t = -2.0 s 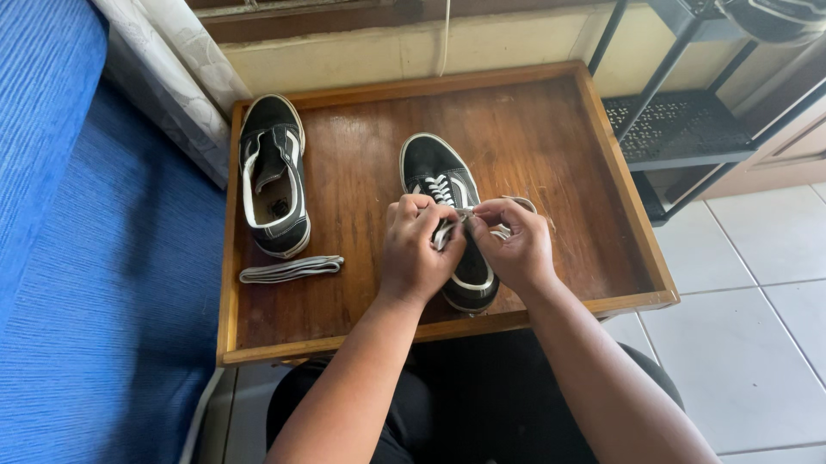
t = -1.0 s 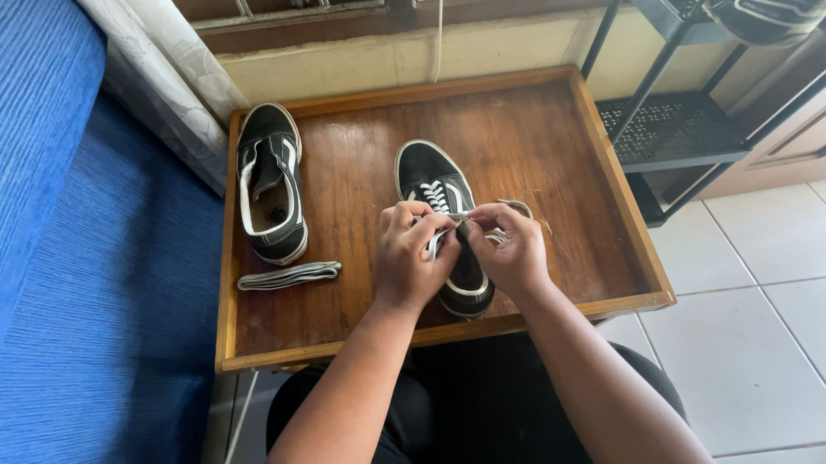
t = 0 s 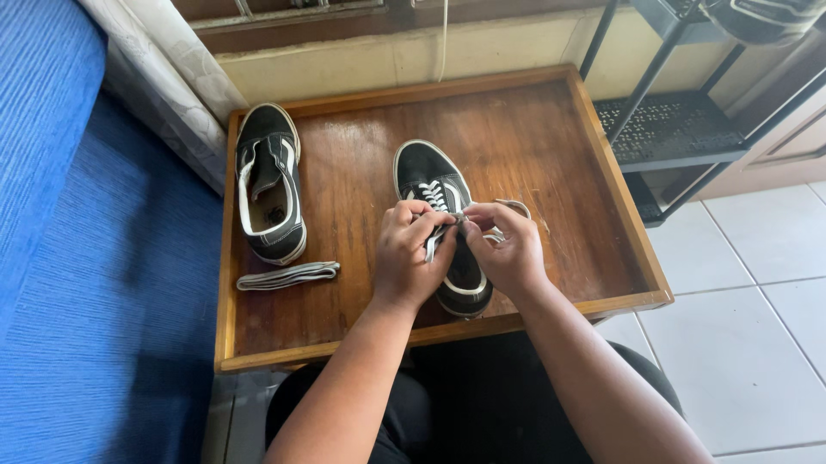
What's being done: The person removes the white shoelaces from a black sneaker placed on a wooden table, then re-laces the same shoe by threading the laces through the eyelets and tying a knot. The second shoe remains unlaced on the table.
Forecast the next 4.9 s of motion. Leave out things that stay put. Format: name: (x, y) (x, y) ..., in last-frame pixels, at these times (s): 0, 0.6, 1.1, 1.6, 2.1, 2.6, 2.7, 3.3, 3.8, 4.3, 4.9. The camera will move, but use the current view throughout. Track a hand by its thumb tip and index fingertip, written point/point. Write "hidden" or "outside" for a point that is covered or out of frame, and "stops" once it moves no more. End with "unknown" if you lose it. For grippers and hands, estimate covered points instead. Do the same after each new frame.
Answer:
left hand: (455, 230)/(449, 221) (450, 232)/(444, 226) (445, 234)/(447, 232) (464, 232)/(456, 220) (461, 230)/(451, 224) (440, 242)/(449, 237) (444, 242)/(445, 245) (436, 227)/(442, 219) (467, 262)/(425, 255) (426, 222)/(418, 232) (429, 236)/(437, 234)

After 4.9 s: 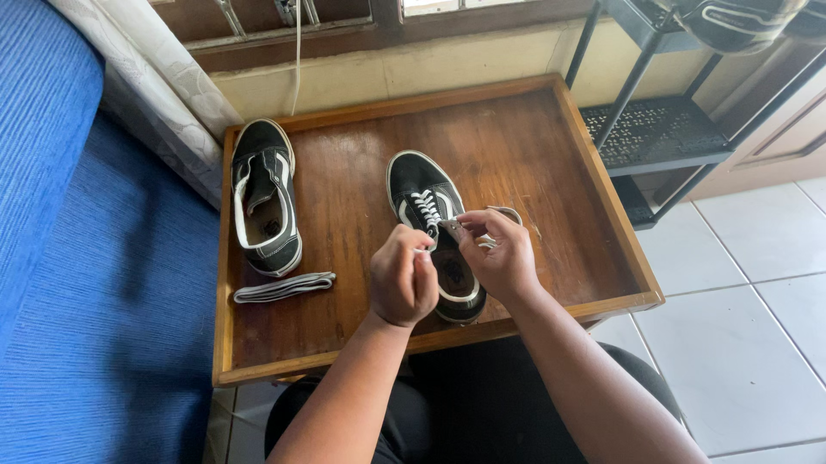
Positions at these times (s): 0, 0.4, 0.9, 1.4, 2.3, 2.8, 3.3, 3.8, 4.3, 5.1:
left hand: (423, 242)/(430, 241) (401, 226)/(398, 223) (387, 222)/(389, 218) (411, 234)/(428, 213) (423, 224)/(416, 225) (422, 223)/(416, 225) (422, 226)/(418, 228) (425, 227)/(416, 227) (429, 230)/(422, 227) (431, 230)/(424, 228)
right hand: (459, 233)/(459, 222) (459, 232)/(459, 221) (461, 231)/(460, 222) (461, 232)/(459, 221) (465, 234)/(453, 224) (463, 237)/(443, 219) (440, 232)/(437, 218) (439, 231)/(437, 219) (448, 237)/(441, 224) (451, 237)/(443, 223)

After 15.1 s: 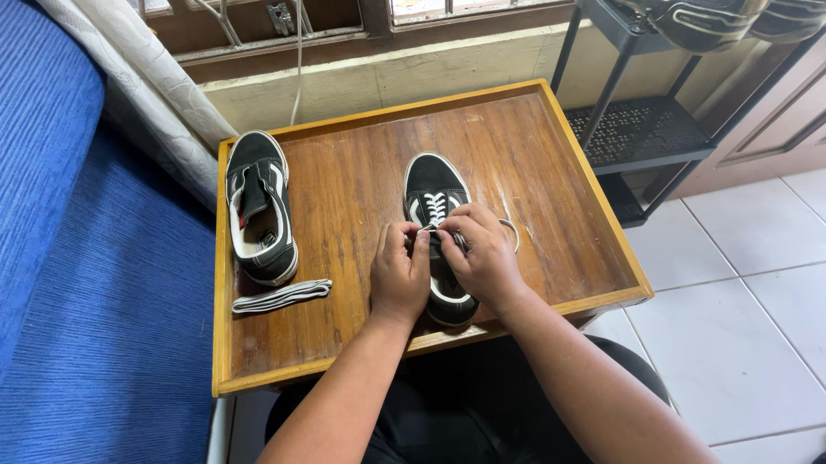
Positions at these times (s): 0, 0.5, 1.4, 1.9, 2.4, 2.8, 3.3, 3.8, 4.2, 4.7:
left hand: (425, 233)/(417, 231) (424, 234)/(416, 229) (423, 232)/(416, 230) (423, 232)/(416, 230) (423, 233)/(416, 231) (422, 232)/(415, 230) (422, 231)/(415, 230) (427, 234)/(416, 231) (426, 236)/(422, 225) (434, 243)/(444, 230)
right hand: (443, 235)/(444, 228) (442, 238)/(444, 230) (461, 218)/(464, 217) (442, 238)/(442, 232) (439, 242)/(446, 220) (451, 231)/(452, 229) (459, 227)/(460, 229) (498, 229)/(512, 203) (450, 244)/(457, 232) (463, 234)/(468, 230)

